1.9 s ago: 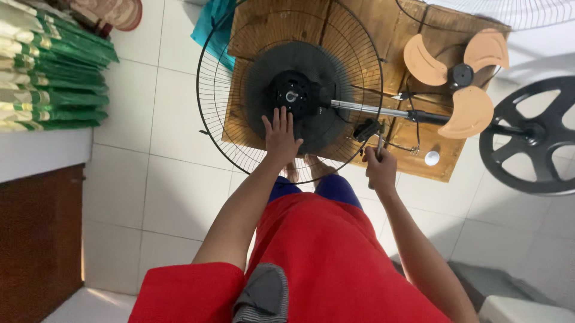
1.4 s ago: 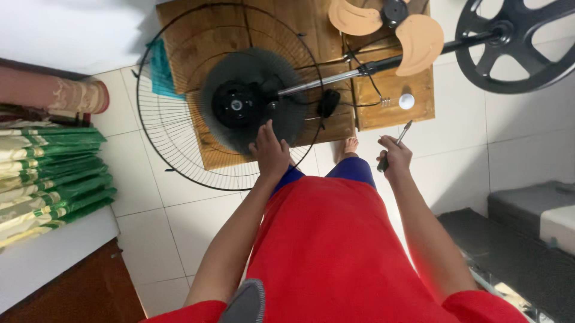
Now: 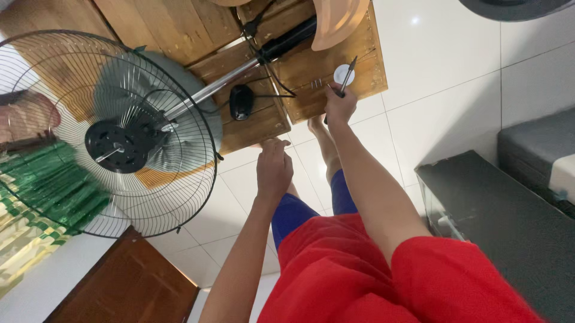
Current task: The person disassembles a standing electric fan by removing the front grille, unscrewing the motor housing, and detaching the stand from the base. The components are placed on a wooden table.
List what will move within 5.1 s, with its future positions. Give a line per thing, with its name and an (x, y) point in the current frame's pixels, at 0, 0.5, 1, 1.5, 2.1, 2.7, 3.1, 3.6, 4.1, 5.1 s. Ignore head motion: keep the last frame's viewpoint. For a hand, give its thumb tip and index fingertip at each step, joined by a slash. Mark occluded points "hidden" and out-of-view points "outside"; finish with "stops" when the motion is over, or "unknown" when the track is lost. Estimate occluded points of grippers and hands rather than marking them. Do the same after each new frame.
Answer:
black-handled screwdriver: (342, 89) (356, 80) (338, 85) (340, 84) (343, 87) (256, 166) (208, 168) (197, 174) (190, 175) (259, 228)
black wire fan grille with open centre ring: (111, 142) (111, 142) (111, 142) (111, 142) (111, 142) (111, 142) (111, 142) (79, 133) (71, 136) (187, 155)
left hand: (284, 152)/(287, 142) (280, 155)/(280, 140) (279, 159)/(281, 148) (275, 158)/(278, 147) (275, 160)/(278, 151) (139, 232)/(139, 225) (61, 214)/(39, 228) (75, 217)/(74, 200) (70, 227)/(60, 206) (49, 251)/(36, 222)
right hand: (328, 86)/(330, 86) (344, 79)/(345, 78) (328, 87)/(332, 89) (332, 85)/(336, 84) (334, 87)/(336, 88) (249, 176)/(256, 170) (189, 162)/(196, 159) (179, 173)/(190, 158) (178, 177)/(180, 165) (251, 218)/(254, 214)

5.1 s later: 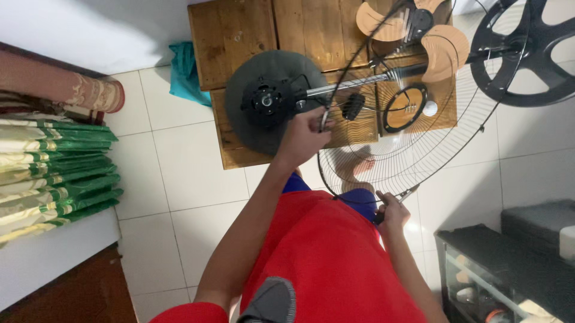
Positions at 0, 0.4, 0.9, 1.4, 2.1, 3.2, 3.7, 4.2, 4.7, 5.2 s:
black-handled screwdriver: (390, 206) (406, 228) (477, 229) (535, 163) outside outside outside outside outside (381, 21)
black wire fan grille with open centre ring: (405, 108) (420, 148) (437, 144) (450, 59) outside outside outside outside outside outside
left hand: (328, 134)/(333, 109) (377, 147)/(385, 124) (385, 141)/(393, 123) (359, 125)/(360, 89) outside outside outside outside outside outside
right hand: (386, 195)/(384, 195) (403, 218)/(401, 217) (468, 215)/(467, 225) (519, 158)/(513, 141) outside outside outside outside outside (369, 17)/(365, 24)

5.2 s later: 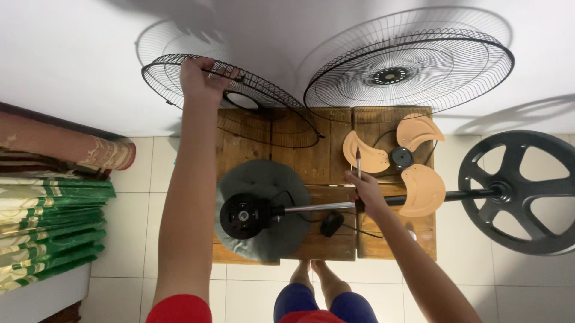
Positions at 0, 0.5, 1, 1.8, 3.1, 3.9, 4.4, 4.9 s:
black-handled screwdriver: (359, 179) (389, 241) (392, 215) (367, 228) (273, 272) (308, 279) (325, 227) (331, 198)
black wire fan grille with open centre ring: (238, 100) (239, 91) (241, 92) (248, 85) hidden hidden hidden hidden
left hand: (208, 59)/(208, 59) (213, 34)/(211, 33) (218, 32)/(213, 31) (260, 214)/(250, 205) (187, 269)/(189, 262) (251, 255)/(244, 239) (285, 255)/(286, 250) (291, 217)/(291, 221)
right hand: (350, 175)/(347, 177) (382, 229)/(378, 229) (388, 198)/(383, 194) (357, 221)/(354, 219) (271, 284)/(276, 273) (305, 286)/(305, 281) (327, 232)/(326, 226) (332, 204)/(333, 196)

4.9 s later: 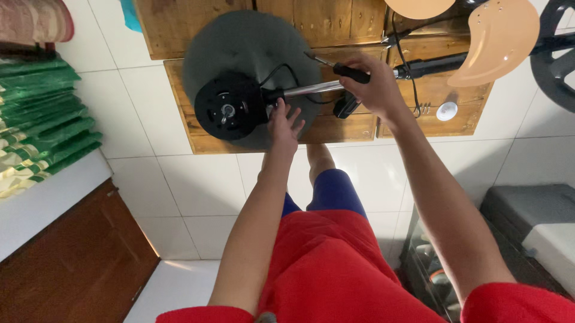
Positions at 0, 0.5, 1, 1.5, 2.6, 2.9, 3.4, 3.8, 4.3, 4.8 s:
black-handled screwdriver: (341, 69) (321, 55) (301, 52) (296, 60) (285, 58) (283, 56) (277, 57) (276, 55) stops
left hand: (281, 99)/(282, 102) (277, 99)/(282, 107) (283, 104)/(282, 108) (284, 113)/(286, 109) (289, 112)/(289, 111) (288, 111)/(290, 110) (287, 111)/(289, 110) stops
right hand: (343, 81)/(346, 65) (321, 48)/(324, 51) (299, 28)/(306, 49) (292, 31)/(299, 53) (273, 35)/(286, 51) (270, 34)/(277, 38) (263, 41)/(272, 53) (261, 40)/(269, 52) (259, 40)/(270, 50) (256, 36)/(262, 38)

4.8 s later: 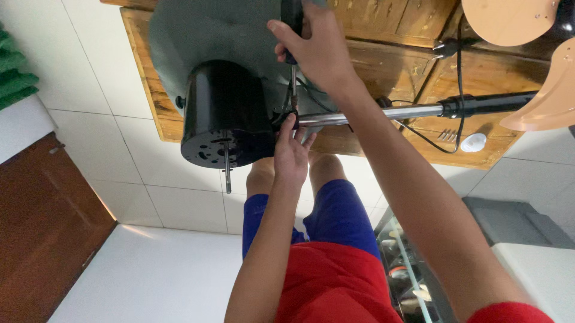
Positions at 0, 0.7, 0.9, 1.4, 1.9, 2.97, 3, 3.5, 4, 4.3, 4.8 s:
black-handled screwdriver: (292, 54) (293, 54) (290, 55) (292, 52) (291, 57) (297, 57) (299, 57) (298, 63) (297, 66) (306, 61) (293, 64)
right hand: (272, 25)/(280, 25) (286, 23)/(287, 16) (282, 28)/(288, 17) (288, 31)/(280, 20) (277, 38)/(297, 28) (301, 14)/(291, 1) (303, 12)/(294, 4) (297, 23)/(295, 5) outside/(295, 33) outside/(297, 17) outside/(282, 16)

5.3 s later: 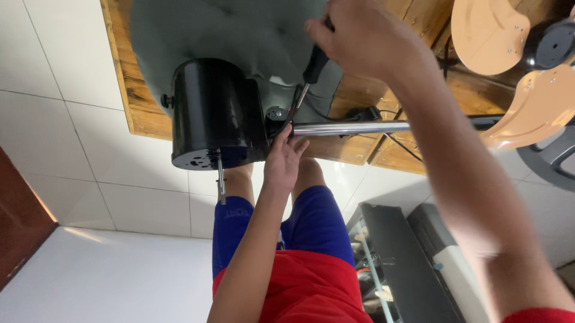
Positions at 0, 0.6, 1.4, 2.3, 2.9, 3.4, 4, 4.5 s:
black-handled screwdriver: (311, 75) (315, 83) (301, 93) (300, 87) (294, 86) (287, 99) (283, 98) (289, 96)
right hand: (306, 27)/(332, 40) (324, 69)/(341, 68) (296, 91)/(325, 97) (291, 89)/(324, 83) (283, 88)/(315, 94) (286, 100)/(318, 94) (288, 108)/(289, 92) (299, 101)/(296, 100)

